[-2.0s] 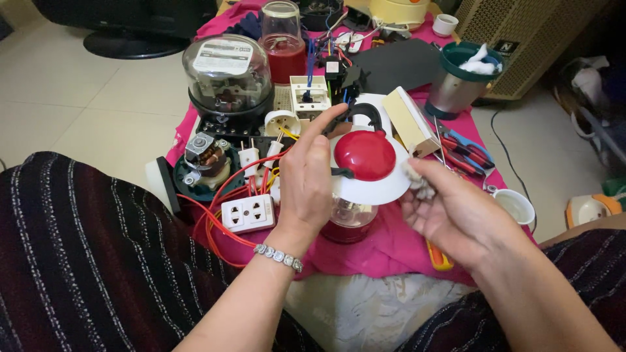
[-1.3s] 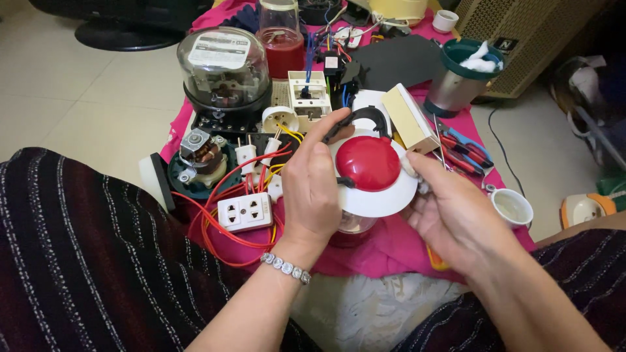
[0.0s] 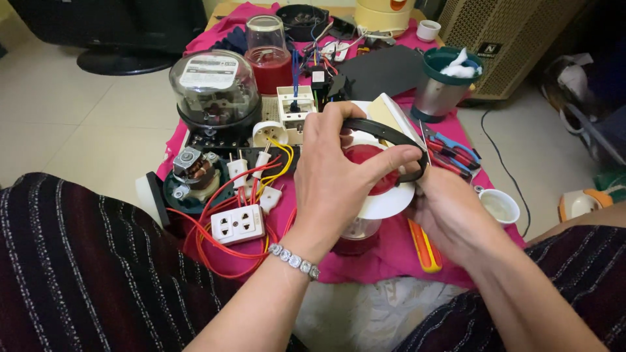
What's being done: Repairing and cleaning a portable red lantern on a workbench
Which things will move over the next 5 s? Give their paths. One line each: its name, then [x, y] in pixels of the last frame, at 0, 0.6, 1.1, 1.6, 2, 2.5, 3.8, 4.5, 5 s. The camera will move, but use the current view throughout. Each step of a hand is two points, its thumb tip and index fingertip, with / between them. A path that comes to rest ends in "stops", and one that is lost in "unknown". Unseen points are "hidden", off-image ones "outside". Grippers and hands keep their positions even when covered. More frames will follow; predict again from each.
red and white lantern: [370, 186] [391, 181] [378, 184] [340, 184] [339, 184] [339, 184] [341, 183] [350, 178] [349, 182]
small white cleaning wad: hidden [444, 184] [418, 191] [383, 188] [382, 186] [380, 184] [401, 152] [391, 144] [383, 154]
left hand: [417, 157]/[360, 118] [398, 153]/[371, 157] [368, 142]/[363, 143] [344, 156]/[345, 146] [341, 166]/[348, 147] [338, 161]/[346, 145] [349, 179]/[350, 145] [368, 175]/[339, 132] [359, 194]/[346, 136]
right hand: [403, 158]/[384, 166] [438, 154]/[420, 158] [419, 166]/[398, 177] [379, 164]/[366, 177] [349, 133]/[342, 143] [377, 169]/[371, 185] [404, 150]/[396, 152] [382, 149]/[383, 137] [391, 174]/[389, 160]

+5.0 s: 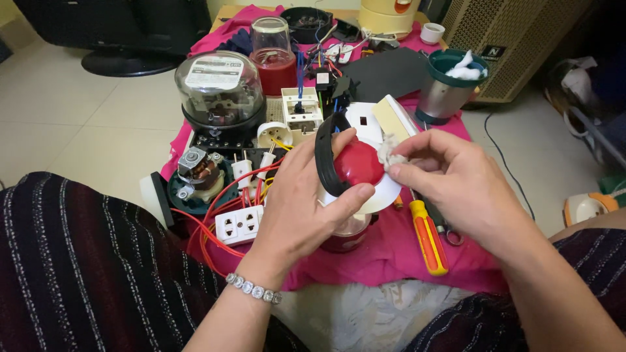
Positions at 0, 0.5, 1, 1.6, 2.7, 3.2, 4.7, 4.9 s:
red and white lantern: [356, 182] [354, 182] [353, 183] [353, 180] [371, 182] [371, 178] [381, 161] [381, 173]
small white cleaning wad: [390, 154] [386, 151] [364, 136] [381, 145] [401, 149] [403, 174] [375, 130] [379, 138]
left hand: [366, 193]/[353, 135] [366, 194]/[352, 138] [371, 197]/[350, 133] [366, 189]/[351, 135] [400, 190]/[359, 140] [395, 187]/[360, 139] [402, 177]/[366, 131] [404, 185]/[368, 139]
right hand: [398, 174]/[396, 160] [397, 166]/[385, 151] [373, 139]/[358, 137] [390, 154]/[384, 150] [408, 156]/[410, 150] [411, 185]/[410, 176] [391, 132]/[381, 128] [393, 142]/[383, 137]

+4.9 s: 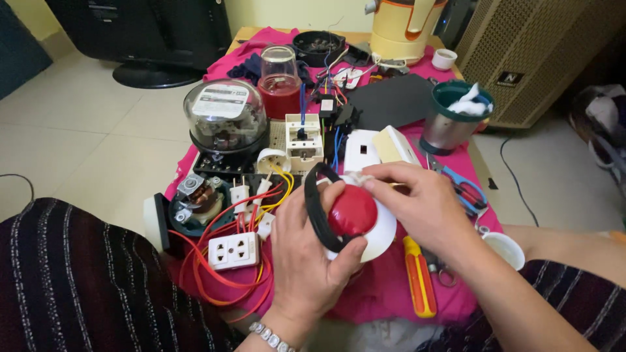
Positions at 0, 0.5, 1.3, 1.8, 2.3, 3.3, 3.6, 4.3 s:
red and white lantern: [350, 224] [345, 225] [347, 231] [347, 234] [344, 232] [350, 234] [354, 238] [352, 226]
small white cleaning wad: [360, 180] [376, 225] [375, 240] [364, 173] [377, 234] [381, 237] [378, 187] [383, 194]
left hand: [369, 241]/[342, 186] [365, 236]/[336, 185] [365, 242]/[335, 188] [366, 248]/[339, 191] [365, 246]/[336, 190] [368, 244]/[336, 186] [369, 254]/[347, 185] [376, 186]/[363, 175]
right hand: [373, 186]/[366, 178] [381, 246]/[380, 230] [381, 259]/[379, 246] [377, 183]/[373, 177] [385, 249]/[386, 240] [390, 255]/[385, 240] [391, 199]/[379, 189] [393, 203]/[392, 194]

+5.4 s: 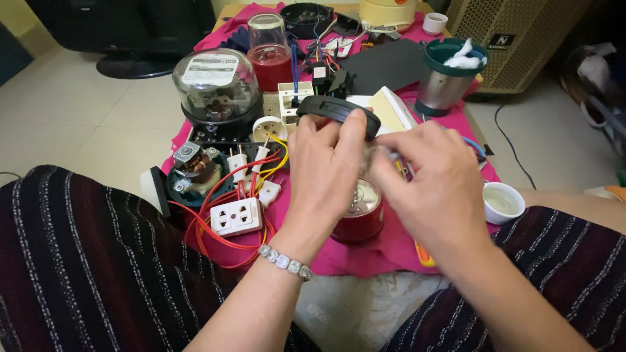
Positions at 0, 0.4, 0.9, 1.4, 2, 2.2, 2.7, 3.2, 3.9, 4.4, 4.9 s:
small white cleaning wad: [372, 155] [378, 163] [385, 172] [382, 161] [380, 149] [367, 125] [389, 147] [391, 160] [394, 179] [390, 146] [392, 130]
left hand: [357, 120]/[364, 135] [377, 138]/[379, 114] [375, 133]/[366, 107] [367, 155]/[367, 129] [345, 136]/[352, 123] [356, 146]/[362, 127] [368, 155]/[362, 141] [375, 170]/[371, 136] [376, 163]/[371, 141] [372, 134]/[355, 120] [340, 140]/[303, 87]
right hand: [380, 160]/[379, 147] [384, 120]/[380, 113] [397, 186]/[396, 177] [376, 123]/[363, 126] [393, 152]/[389, 143] [379, 125]/[374, 122] [404, 155]/[399, 150] [368, 129]/[361, 127] [405, 187]/[402, 179] [412, 150]/[401, 142] [411, 136]/[394, 131]

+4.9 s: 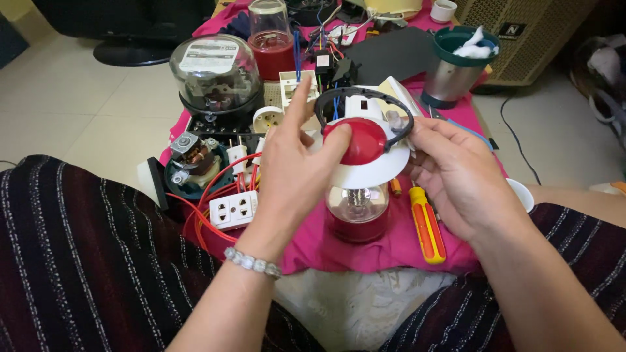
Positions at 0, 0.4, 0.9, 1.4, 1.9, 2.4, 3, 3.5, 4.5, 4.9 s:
small white cleaning wad: [398, 123] [399, 122] [407, 117] [402, 143] [405, 150] [410, 181] [400, 134] [395, 185] [404, 148] [376, 202]
left hand: [343, 134]/[305, 76] [327, 126]/[338, 128] [312, 124]/[326, 139] [316, 126]/[327, 142] [319, 127]/[330, 145] [318, 125]/[329, 144] [325, 121]/[330, 158] [319, 125]/[330, 148] [318, 126]/[329, 147] [317, 125]/[328, 152]
right hand: [419, 130]/[400, 124] [411, 123]/[389, 122] [419, 117]/[418, 112] [406, 149]/[403, 140] [411, 151]/[412, 146] [412, 186]/[409, 175] [403, 139]/[399, 125] [400, 195]/[394, 181] [405, 152]/[403, 149] [362, 208]/[363, 188]

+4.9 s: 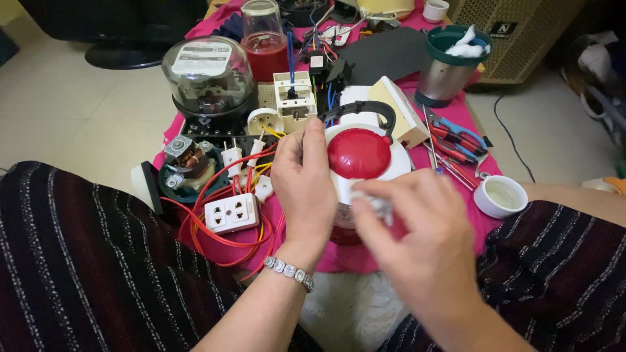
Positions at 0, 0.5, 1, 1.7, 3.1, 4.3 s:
small white cleaning wad: [374, 203] [411, 175] [339, 190] [345, 194] [386, 209] [391, 211]
right hand: [360, 209]/[361, 189] [413, 185]/[415, 170] [337, 197]/[336, 180] [342, 202]/[340, 184] [384, 220]/[382, 195] [403, 223]/[396, 204]

